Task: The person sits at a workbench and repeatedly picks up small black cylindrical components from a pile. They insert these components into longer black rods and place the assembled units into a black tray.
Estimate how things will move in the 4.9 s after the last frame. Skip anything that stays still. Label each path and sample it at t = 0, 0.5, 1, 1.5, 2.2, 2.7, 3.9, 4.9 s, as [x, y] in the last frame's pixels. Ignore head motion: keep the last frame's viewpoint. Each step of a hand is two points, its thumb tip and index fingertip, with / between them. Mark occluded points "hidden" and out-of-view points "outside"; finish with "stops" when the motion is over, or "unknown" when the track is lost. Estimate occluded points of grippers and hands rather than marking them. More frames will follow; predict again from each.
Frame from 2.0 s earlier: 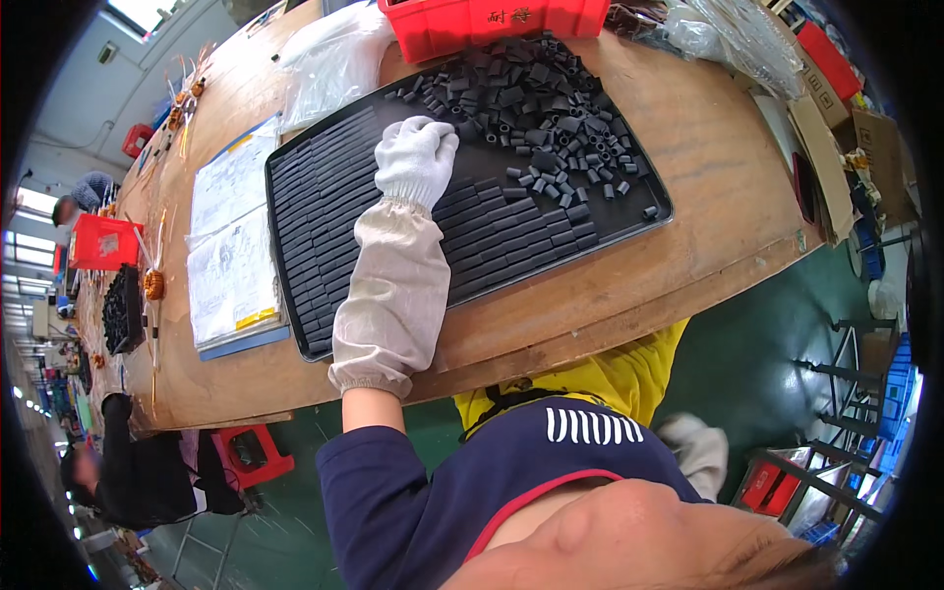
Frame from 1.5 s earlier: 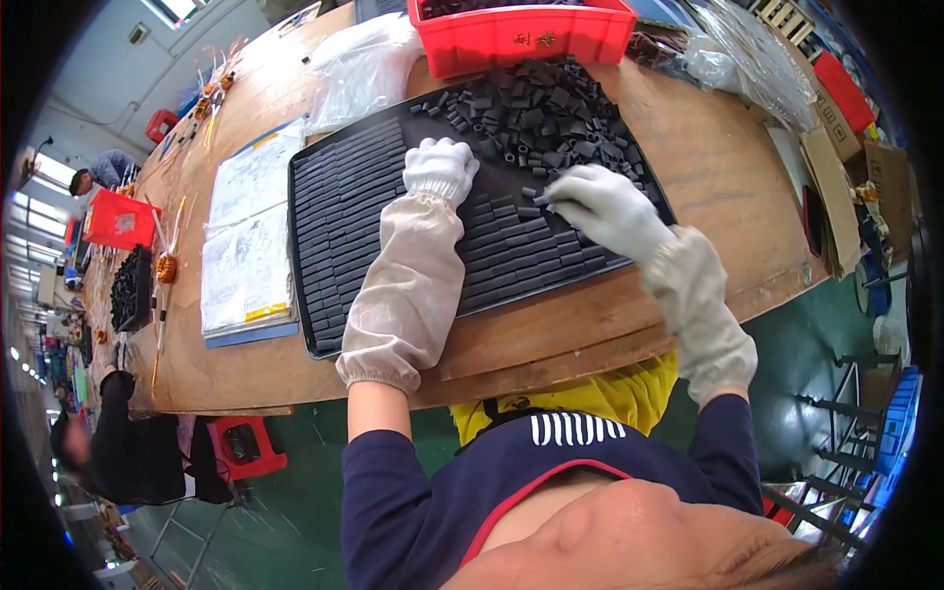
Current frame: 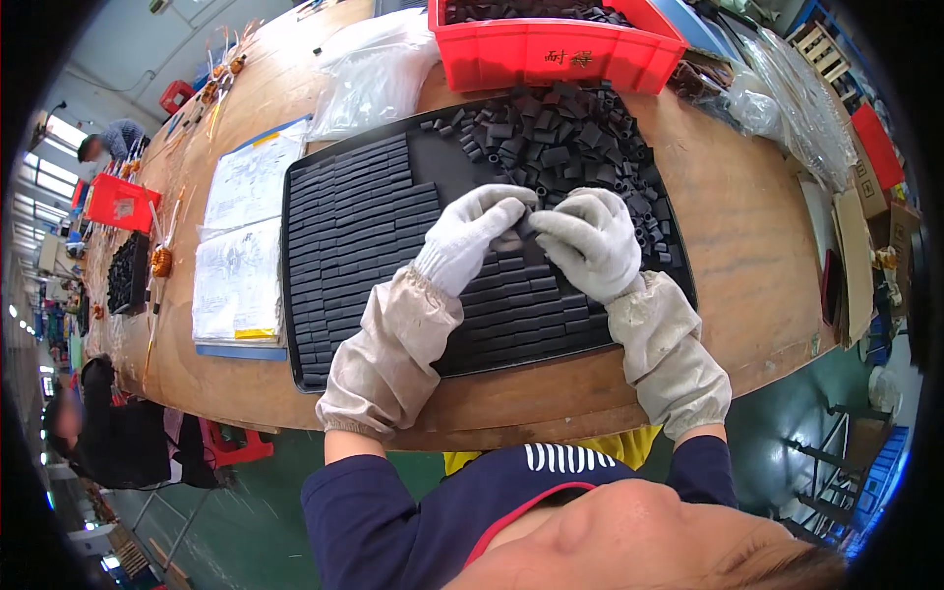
black sleeve tube: [524, 224] [543, 231] [536, 219] [545, 221] hidden hidden hidden hidden
black sleeve tube: hidden hidden hidden hidden hidden hidden [524, 204] [542, 218]
small black cylinder: hidden hidden hidden hidden hidden hidden [579, 203] [553, 217]
left hand: [514, 201]/[530, 196] [541, 238]/[548, 216] [528, 229]/[527, 217] [541, 229]/[543, 221] [413, 179]/[416, 167] [491, 204]/[489, 175] [511, 193]/[518, 174] [537, 228]/[539, 220]
right hand: [548, 236]/[538, 220] [559, 229]/[551, 217] [562, 217]/[560, 197] [552, 228]/[556, 214] [572, 204]/[572, 192] [576, 214]/[583, 198] [571, 213]/[575, 192] [561, 216]/[561, 202]

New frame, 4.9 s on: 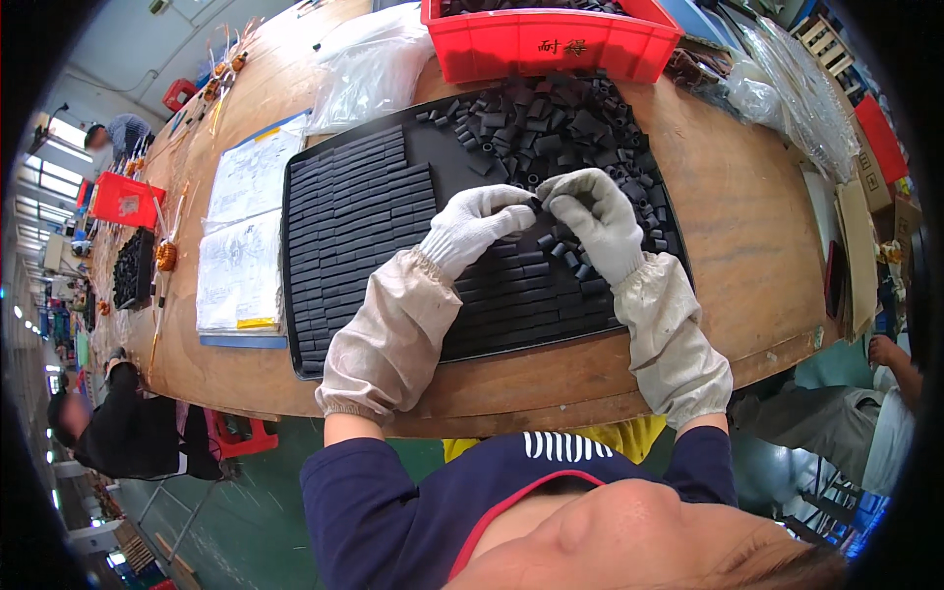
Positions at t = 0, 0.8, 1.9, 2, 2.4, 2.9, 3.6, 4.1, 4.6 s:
black sleeve tube: [533, 205] [475, 167] [446, 209] stops
black sleeve tube: hidden hidden hidden hidden hidden [537, 240] [537, 194] [541, 195] [531, 197]
left hand: [529, 215]/[532, 207] [477, 186]/[478, 167] [532, 240]/[525, 227] [537, 243]/[529, 228] [547, 247]/[536, 234] [550, 240]/[539, 227] [522, 191]/[527, 196] [520, 194]/[530, 189] [513, 190]/[528, 177]
right hand: [552, 202]/[552, 189] [548, 203]/[550, 188] [569, 227]/[570, 211] [569, 227]/[571, 211] [572, 224]/[575, 209] [568, 188]/[575, 176] [548, 209]/[553, 173] [545, 213]/[552, 180] [554, 203]/[552, 184]

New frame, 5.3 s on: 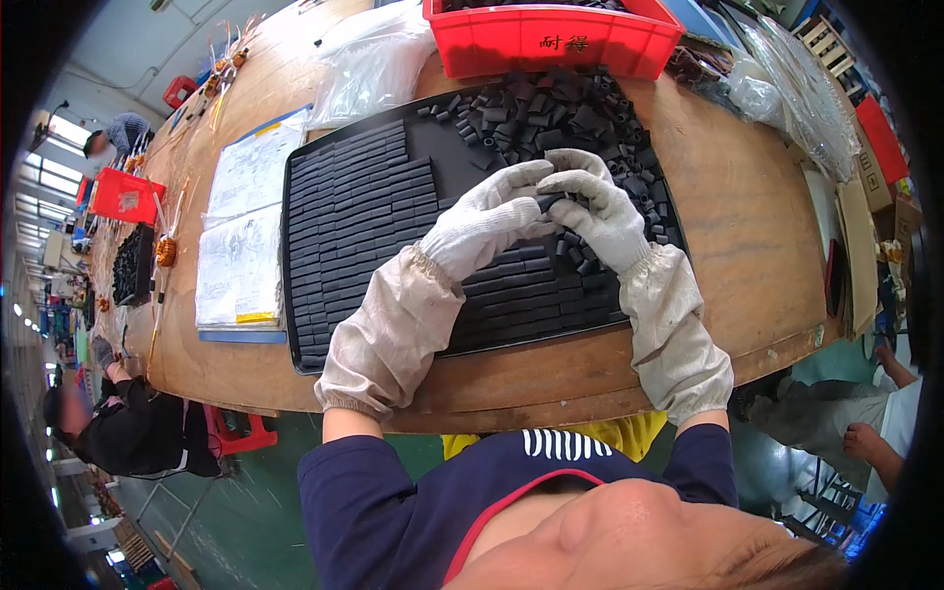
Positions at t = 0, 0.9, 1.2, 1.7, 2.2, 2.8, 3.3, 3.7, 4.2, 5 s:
black sleeve tube: [543, 204] [449, 176] hidden hidden hidden hidden hidden hidden hidden hidden
black sleeve tube: hidden hidden hidden hidden [514, 193] [511, 193] [533, 188] [537, 202] [542, 204] hidden
left hand: [530, 200]/[548, 167] [446, 177]/[445, 160] [448, 184]/[462, 171] [505, 199]/[521, 172] [510, 205]/[511, 188] [509, 202]/[507, 184] [524, 192]/[529, 181] [529, 203]/[524, 191] [530, 201]/[543, 164] [449, 148]/[453, 131]
right hand: [552, 212]/[542, 190] [562, 185]/[565, 164] [567, 182]/[568, 164] [566, 189]/[563, 171] [558, 197]/[560, 186] [554, 198]/[552, 164] [552, 201]/[545, 176] [545, 213]/[536, 188] [548, 214]/[539, 191] [552, 196]/[555, 167]

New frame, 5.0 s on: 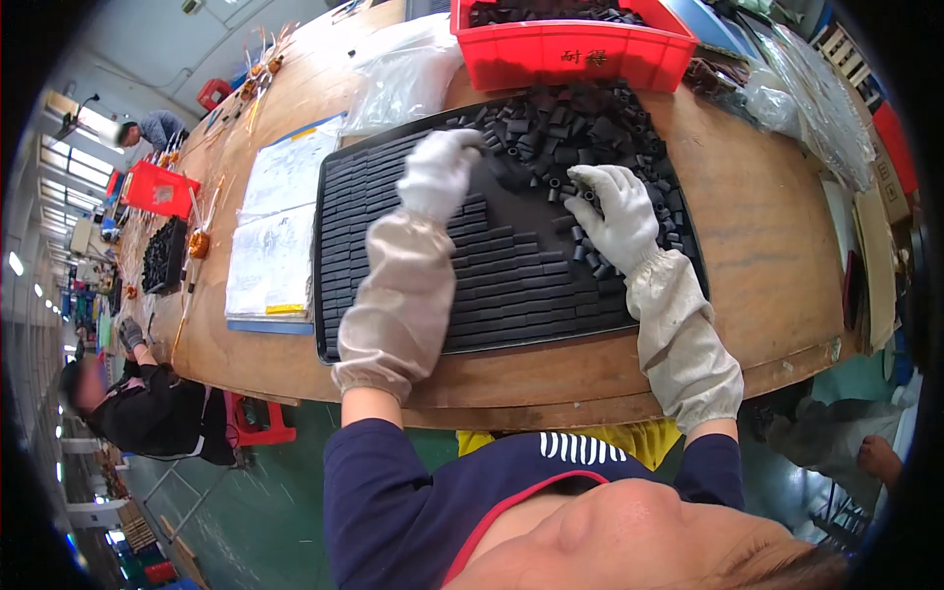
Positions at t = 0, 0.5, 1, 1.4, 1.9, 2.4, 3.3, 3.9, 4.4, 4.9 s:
black sleeve tube: hidden hidden hidden hidden hidden [562, 188] [565, 200] [566, 197] [568, 194] [444, 144]
left hand: [477, 156]/[481, 141] [442, 161]/[445, 150] [553, 224]/[544, 210] [552, 213]/[546, 200] [561, 222]/[558, 210] [543, 184]/[556, 182] [558, 202]/[562, 195] [558, 199]/[563, 196] [555, 198]/[565, 196] [446, 146]/[445, 133]
right hand: [573, 203]/[575, 176] [604, 173]/[609, 153] [601, 201]/[603, 187] [599, 192]/[605, 183] [590, 196]/[591, 186] [576, 202]/[576, 180] [585, 190]/[581, 174] [573, 198]/[577, 182] [573, 207]/[574, 191] [576, 193]/[581, 174]

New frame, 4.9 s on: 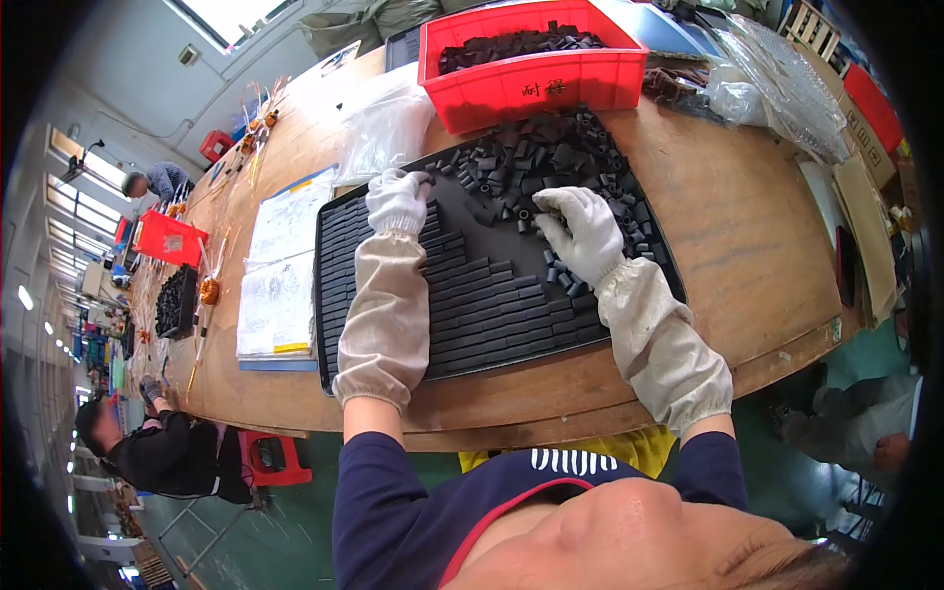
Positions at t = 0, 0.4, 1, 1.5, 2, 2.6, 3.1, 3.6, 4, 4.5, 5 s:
black sleeve tube: hidden hidden [494, 209] [506, 207] [518, 218] [517, 214] [517, 211] [532, 225] stops
small black cylinder: hidden hidden hidden hidden hidden hidden [555, 230] [543, 213] [544, 217] [544, 217] hidden
left hand: [426, 190]/[424, 179] [424, 197]/[422, 177] [494, 220]/[490, 204] [503, 211]/[512, 194] [516, 224]/[523, 207] [509, 214]/[520, 200] [505, 211]/[519, 201] [520, 225]/[533, 217] [533, 234]/[551, 231] [529, 226]/[545, 221] [528, 230]/[536, 223]
right hand: [541, 219]/[541, 201] [568, 192]/[568, 180] [571, 215]/[579, 201] [569, 226]/[561, 211] [560, 218]/[556, 209] [563, 236]/[561, 222] [563, 237]/[558, 225] [549, 215]/[551, 199] [546, 216]/[550, 200] [547, 216]/[549, 201] [541, 235]/[543, 220]

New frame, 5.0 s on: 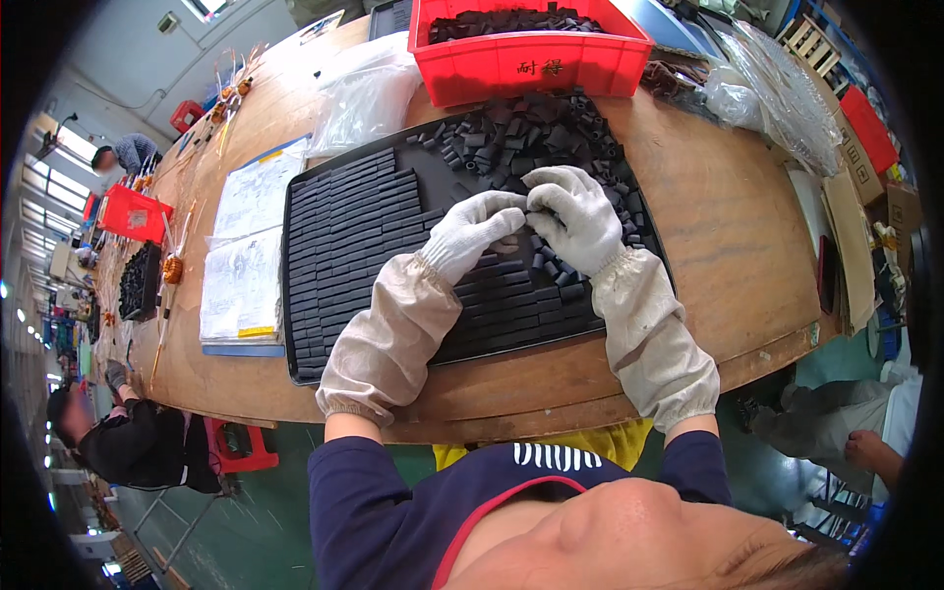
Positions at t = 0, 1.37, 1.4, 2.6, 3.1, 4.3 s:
black sleeve tube: hidden [476, 188] [478, 188] [514, 202] [521, 205] hidden
left hand: [517, 212]/[524, 205] [468, 199]/[470, 176] [468, 198]/[472, 175] [518, 216]/[516, 196] [519, 217]/[518, 204] [442, 198]/[461, 184]
right hand: [531, 218]/[535, 202] [553, 213]/[555, 195] [553, 214]/[554, 196] [542, 205]/[539, 183] [537, 210]/[526, 186] [562, 185]/[559, 163]

